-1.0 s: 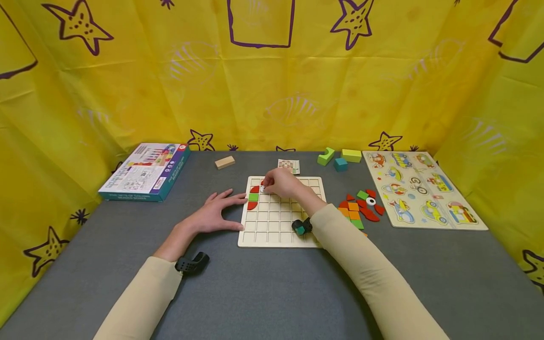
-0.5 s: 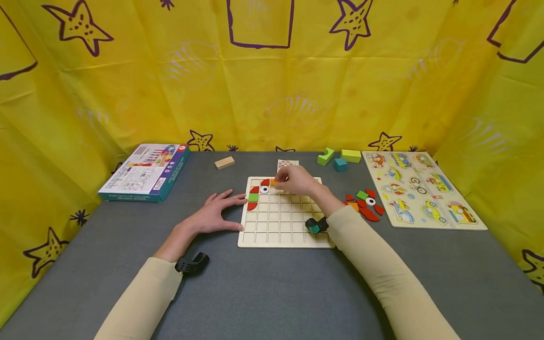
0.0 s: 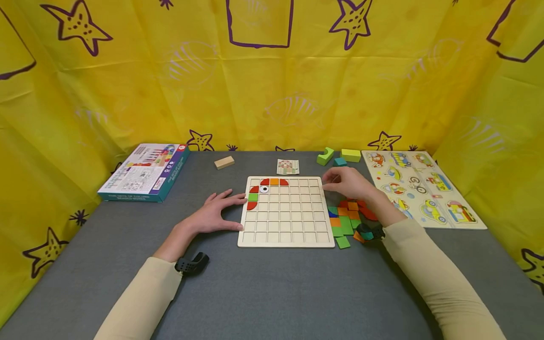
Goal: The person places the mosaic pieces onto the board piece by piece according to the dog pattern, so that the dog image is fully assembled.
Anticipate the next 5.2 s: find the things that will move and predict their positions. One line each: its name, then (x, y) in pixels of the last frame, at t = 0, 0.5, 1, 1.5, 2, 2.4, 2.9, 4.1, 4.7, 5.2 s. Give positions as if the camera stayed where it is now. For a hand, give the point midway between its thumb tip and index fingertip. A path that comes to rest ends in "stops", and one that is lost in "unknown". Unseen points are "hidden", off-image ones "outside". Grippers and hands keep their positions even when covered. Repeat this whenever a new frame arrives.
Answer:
white eye tile: (370, 201) (370, 201) (369, 200) (365, 196) (326, 186) (306, 184) (288, 187) (283, 189) stops
right hand: (321, 186) (356, 194) (365, 201) (360, 197) (322, 185) (303, 186) (284, 189) (282, 191) (306, 186) (340, 187)

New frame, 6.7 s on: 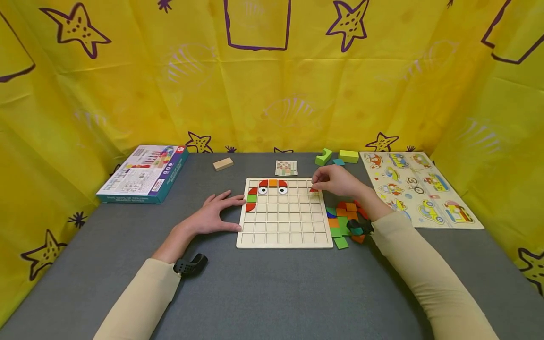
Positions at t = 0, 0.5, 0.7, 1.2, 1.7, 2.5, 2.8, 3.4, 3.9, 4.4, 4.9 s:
red triangle tile: (314, 190) (281, 186) (276, 188) (272, 191) stops
red quarter-circle tile: (368, 193) (368, 193) (368, 193) (368, 193) (368, 193) hidden hidden hidden (368, 192) (364, 191) (358, 186)
right hand: (311, 186) (278, 184) (272, 186) (268, 190) (277, 186) (343, 186) (355, 192) (359, 192) (367, 193) (364, 193) (354, 191)

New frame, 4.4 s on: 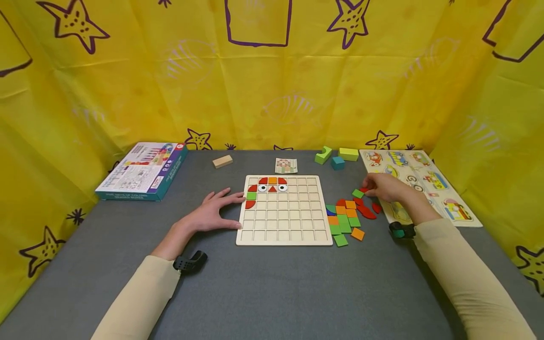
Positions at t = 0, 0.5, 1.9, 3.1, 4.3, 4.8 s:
red quarter-circle tile: (364, 189) (357, 185) (293, 194) (282, 196) stops
right hand: (364, 192) (353, 189) (286, 192) (287, 191) (356, 203) (353, 196)

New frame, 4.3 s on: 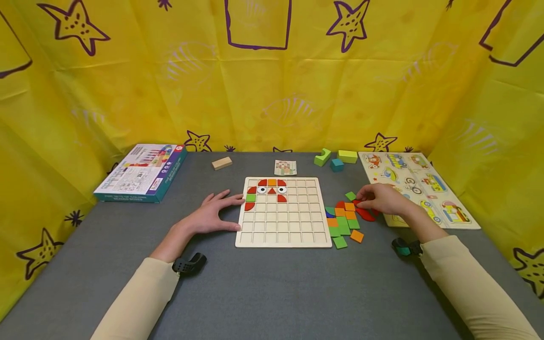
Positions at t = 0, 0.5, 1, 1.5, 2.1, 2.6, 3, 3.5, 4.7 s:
red quarter-circle tile: (358, 202) (354, 200) (323, 198) (293, 202) (283, 206) stops
right hand: (355, 205) (352, 198) (320, 197) (290, 202) (281, 205) (279, 207) (291, 201) (323, 194) (339, 206)

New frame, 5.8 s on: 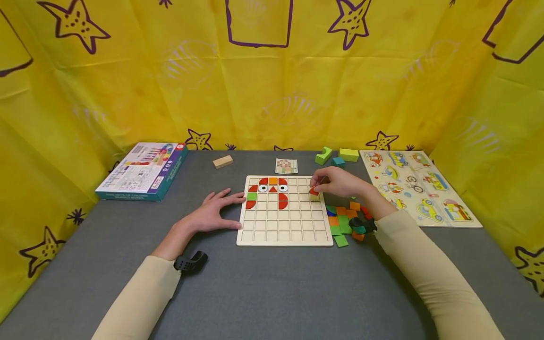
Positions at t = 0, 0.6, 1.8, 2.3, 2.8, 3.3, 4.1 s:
red quarter-circle tile: (314, 192) (275, 193) (262, 197) stops
right hand: (311, 191) (272, 191) (260, 196) (307, 196) (350, 204) (370, 208) (365, 206)

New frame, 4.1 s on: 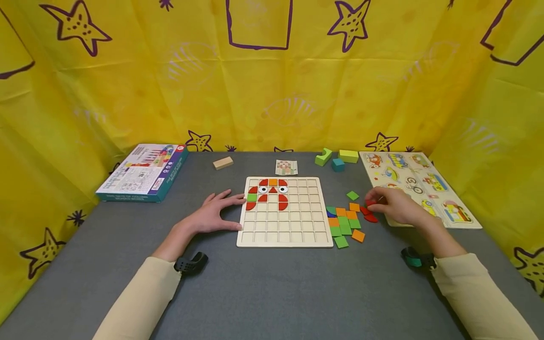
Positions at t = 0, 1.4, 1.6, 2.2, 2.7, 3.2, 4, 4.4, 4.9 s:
red quarter-circle tile: (371, 202) (269, 202) (263, 205) stops
orange square tile: (341, 212) (341, 212) (341, 212) (341, 212) (341, 212) (341, 211) (341, 211) (341, 209) (312, 201)
right hand: (365, 207) (263, 200) (258, 202) (258, 206) (263, 205) (301, 201) (339, 214) (339, 207) (308, 199)

